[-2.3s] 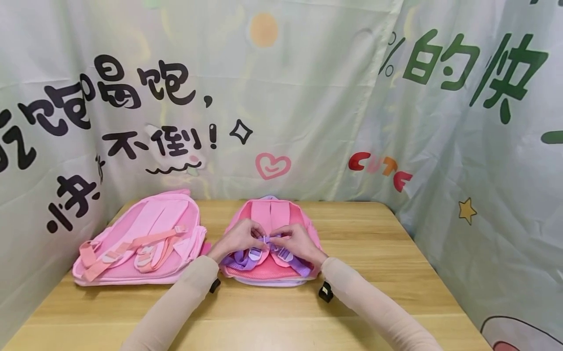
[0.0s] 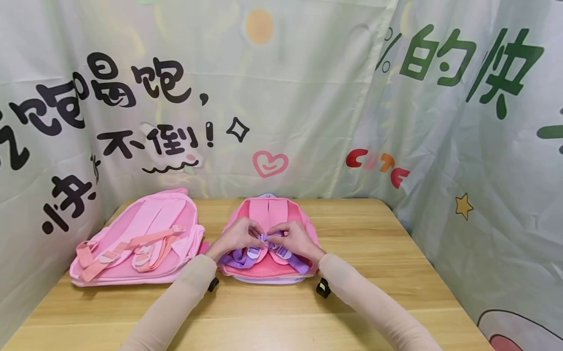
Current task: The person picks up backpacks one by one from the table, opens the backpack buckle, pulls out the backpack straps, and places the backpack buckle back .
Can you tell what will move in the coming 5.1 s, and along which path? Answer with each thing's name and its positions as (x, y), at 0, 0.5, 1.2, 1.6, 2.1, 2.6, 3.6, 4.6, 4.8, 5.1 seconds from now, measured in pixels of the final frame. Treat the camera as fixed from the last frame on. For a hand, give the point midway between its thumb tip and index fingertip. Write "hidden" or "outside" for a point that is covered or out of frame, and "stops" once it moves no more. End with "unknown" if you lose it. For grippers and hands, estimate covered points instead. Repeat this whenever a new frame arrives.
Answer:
purple backpack strap with buckle: (266, 238) (267, 237) (272, 237) (275, 238) (276, 238) (274, 239) (271, 236) (276, 235) stops
right hand: (271, 238) (275, 238) (285, 232) (289, 223) (295, 227) (291, 232) (274, 237) (282, 234) (285, 233) (287, 232)

